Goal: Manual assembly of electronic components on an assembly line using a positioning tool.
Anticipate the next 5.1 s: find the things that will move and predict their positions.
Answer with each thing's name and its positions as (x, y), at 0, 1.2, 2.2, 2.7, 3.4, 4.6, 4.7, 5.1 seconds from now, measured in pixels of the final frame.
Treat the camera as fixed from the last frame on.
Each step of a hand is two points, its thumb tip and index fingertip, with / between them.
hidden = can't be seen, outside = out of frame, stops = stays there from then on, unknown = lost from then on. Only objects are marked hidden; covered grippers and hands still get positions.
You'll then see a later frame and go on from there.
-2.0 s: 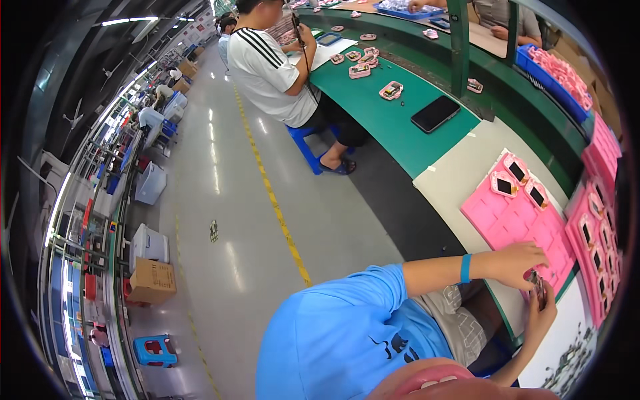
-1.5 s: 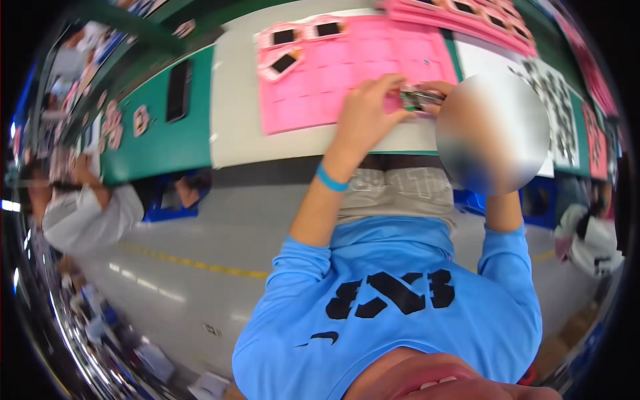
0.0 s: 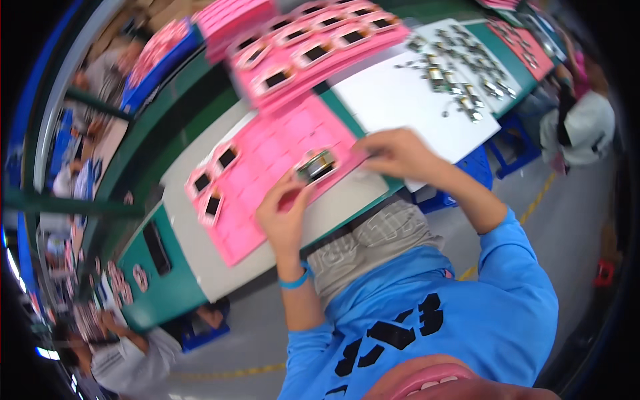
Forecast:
pink casing with circuit board: (316, 167) (181, 130) stops
pink casing with screen: (226, 157) (226, 157) (226, 157) (226, 157) (235, 151) (316, 150) stops
green circuit board with battery: hidden hidden (436, 135) (330, 225) (252, 212) (253, 199) (253, 199) (260, 207)
metal tweezers: (368, 152) (453, 129) hidden hidden hidden (340, 139) (337, 138) (339, 146)
left hand: (311, 191)/(302, 186) (227, 193)/(223, 170) (430, 233)/(438, 215) (322, 222)/(341, 203) (255, 213)/(263, 202) (260, 193)/(263, 206) (261, 193)/(264, 205) (265, 199)/(268, 207)
right hand: (368, 166)/(359, 151) (443, 132)/(441, 122) (447, 155)/(445, 144) (360, 235)/(357, 218) (250, 155)/(243, 153) (336, 146)/(335, 143) (335, 143)/(335, 139) (337, 152)/(332, 146)

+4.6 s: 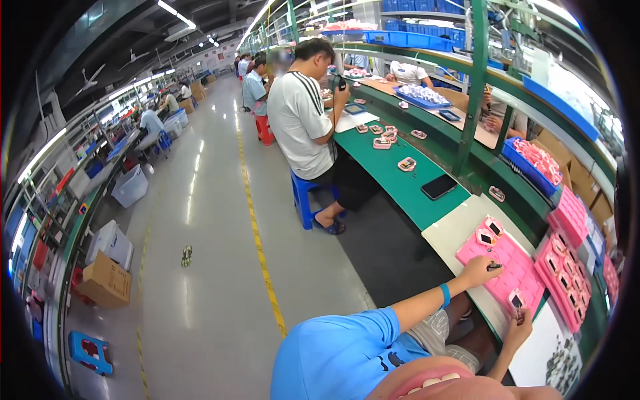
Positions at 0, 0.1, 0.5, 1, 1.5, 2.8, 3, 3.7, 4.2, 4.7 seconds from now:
pink casing with screen: (516, 301) (516, 300) (514, 302) (516, 300) (515, 296) (525, 304) (529, 298) stops
green circuit board with battery: (494, 266) (493, 266) (488, 271) hidden hidden hidden (512, 283) (520, 291) stops
metal tweezers: (520, 315) (519, 314) (514, 317) (511, 317) (511, 308) (520, 318) (524, 324) (523, 322) (513, 324) (508, 322)
left hand: (499, 270)/(488, 273) (499, 271)/(487, 274) (494, 274)/(486, 276) (470, 217)/(470, 223) (388, 76)/(367, 53) (508, 255)/(503, 258) (514, 291)/(510, 296) (519, 304)/(519, 299) stops
right hand: (516, 314)/(518, 313) (516, 313)/(518, 313) (511, 316)/(513, 312) (507, 319)/(513, 309) (507, 308)/(510, 303) (516, 313)/(514, 311) (525, 315)/(522, 314) (526, 322)/(522, 319) (517, 318)/(510, 321) (514, 315)/(506, 321)

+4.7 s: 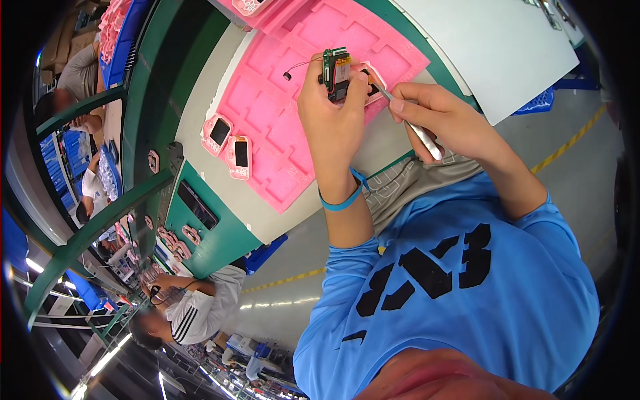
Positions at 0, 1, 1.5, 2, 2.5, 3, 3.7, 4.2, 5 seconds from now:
pink casing with screen: (370, 83) (370, 83) (370, 83) (370, 83) (370, 83) (381, 98) (370, 88) (362, 95) (202, 38)
green circuit board with battery: (336, 72) (334, 76) (341, 115) (345, 117) (347, 116) (378, 113) (366, 95) (358, 101) (202, 38)
metal tweezers: (408, 120) (402, 120) (390, 111) (394, 112) (396, 114) (399, 106) (381, 73) (387, 63) hidden
left hand: (360, 78)/(349, 62) (353, 76)/(343, 64) (352, 110)/(351, 96) (356, 111)/(353, 98) (366, 110)/(359, 100) (352, 66)/(364, 57) (370, 104)/(341, 62) (374, 103)/(342, 62) (206, 49)/(188, 49)
right hand: (394, 103)/(403, 124) (389, 105)/(397, 124) (395, 120)/(386, 115) (403, 119)/(394, 111) (408, 124)/(399, 114) (413, 108)/(388, 84) (383, 82)/(375, 66) (390, 83)/(365, 55) (505, 4)/outside

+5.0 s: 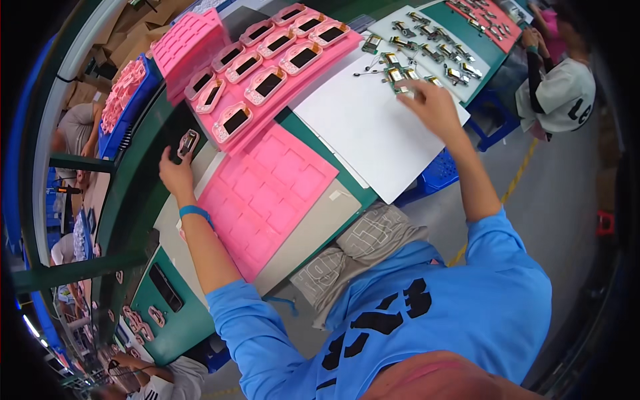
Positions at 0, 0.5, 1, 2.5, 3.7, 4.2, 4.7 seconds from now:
pink casing with screen: (187, 143) (137, 230) stops
pink casing with screen: (209, 245) (210, 245) (238, 231) (286, 219) stops
green circuit board with battery: (187, 143) (137, 229) stops
green circuit board with battery: (400, 83) (408, 81) (318, 202) (271, 212) (260, 224) (272, 240) (273, 239)
metal tweezers: hidden hidden (325, 178) (326, 216) (304, 228) stops
left hand: (188, 154)/(174, 149) (230, 258)/(211, 244) (251, 253)/(240, 245) (282, 208)/(277, 210) (275, 222)/(268, 217) (286, 238)/(283, 228) (286, 237)/(285, 229)
right hand: (399, 102)/(397, 89) (403, 72)/(405, 69) (325, 189)/(328, 189) (325, 213)/(319, 223) (305, 229)/(305, 238) (310, 234)/(302, 238) (313, 232)/(302, 229)

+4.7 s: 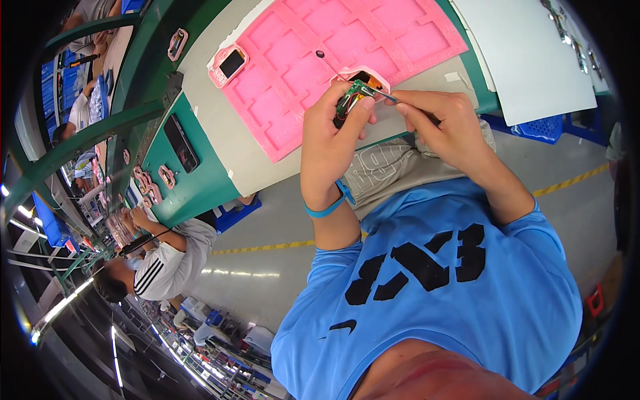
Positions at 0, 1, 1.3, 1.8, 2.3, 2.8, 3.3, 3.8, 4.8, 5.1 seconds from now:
pink casing with screen: (366, 82) (366, 82) (366, 82) (388, 49) (378, 41) (375, 50) (363, 54) outside (195, 4) (195, 4)
pink casing with screen: (230, 64) (230, 64) (230, 64) (230, 64) (230, 64) (230, 64) (230, 64) (230, 64) (224, 68) (384, 52)
green circuit board with battery: (351, 100) (353, 100) (358, 94) (394, 67) (374, 60) (362, 61) (342, 59) outside (195, 4) (195, 4)
metal tweezers: (395, 100) (393, 102) (399, 103) (421, 61) (398, 50) (392, 42) outside (355, 22) (550, 13) (538, 35)
left hand: (369, 103)/(369, 92) (371, 103)/(372, 96) (375, 93)/(372, 85) (372, 70)/(361, 38) (386, 70)/(366, 27) (388, 75)/(335, 43) (370, 83)/(326, 57) outside (236, 69)/(231, 66) (397, 72)/(393, 62)
right hand: (406, 110)/(391, 101) (405, 116)/(389, 108) (409, 113)/(394, 107) (435, 69)/(422, 65) (412, 50)/(375, 39) (402, 46)/(370, 36) (371, 1)/outside (366, 27)/(365, 22) (549, 14)/(552, 18) (547, 14)/(559, 23)

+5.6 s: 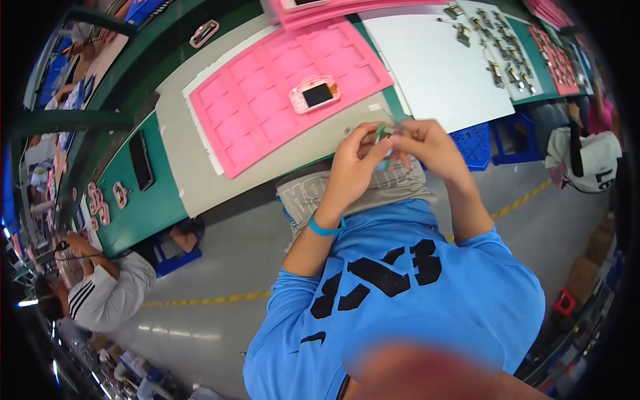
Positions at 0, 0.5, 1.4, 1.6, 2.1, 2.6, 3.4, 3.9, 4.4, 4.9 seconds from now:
pink casing with screen: (316, 95) (316, 95) (316, 95) (316, 95) (316, 95) (316, 95) (332, 94) (328, 97) (324, 100) (213, 27)
green circuit board with battery: (385, 143) (293, 99) (306, 89) (306, 89) (303, 108) (305, 112) (320, 104) (323, 102) (323, 101) (213, 26)
metal tweezers: (401, 128) (390, 119) (350, 120) (348, 121) (338, 115) (341, 118) (378, 93) (332, 100) (328, 94) (383, 76)
left hand: (388, 143)/(388, 135) (310, 98)/(307, 100) (322, 94)/(313, 80) (322, 93)/(313, 80) (313, 109)/(314, 105) (318, 113)/(319, 110) (324, 87)/(328, 90) (299, 101)/(296, 90) (317, 119)/(302, 79) (212, 39)/(199, 30)
right hand: (392, 140)/(391, 150) (390, 119)/(373, 124) (347, 112)/(342, 128) (346, 112)/(341, 127) (345, 120)/(340, 132) (351, 125)/(348, 130) (371, 114)/(360, 109) (335, 107)/(330, 90) (333, 109)/(330, 87) (376, 86)/(384, 65)

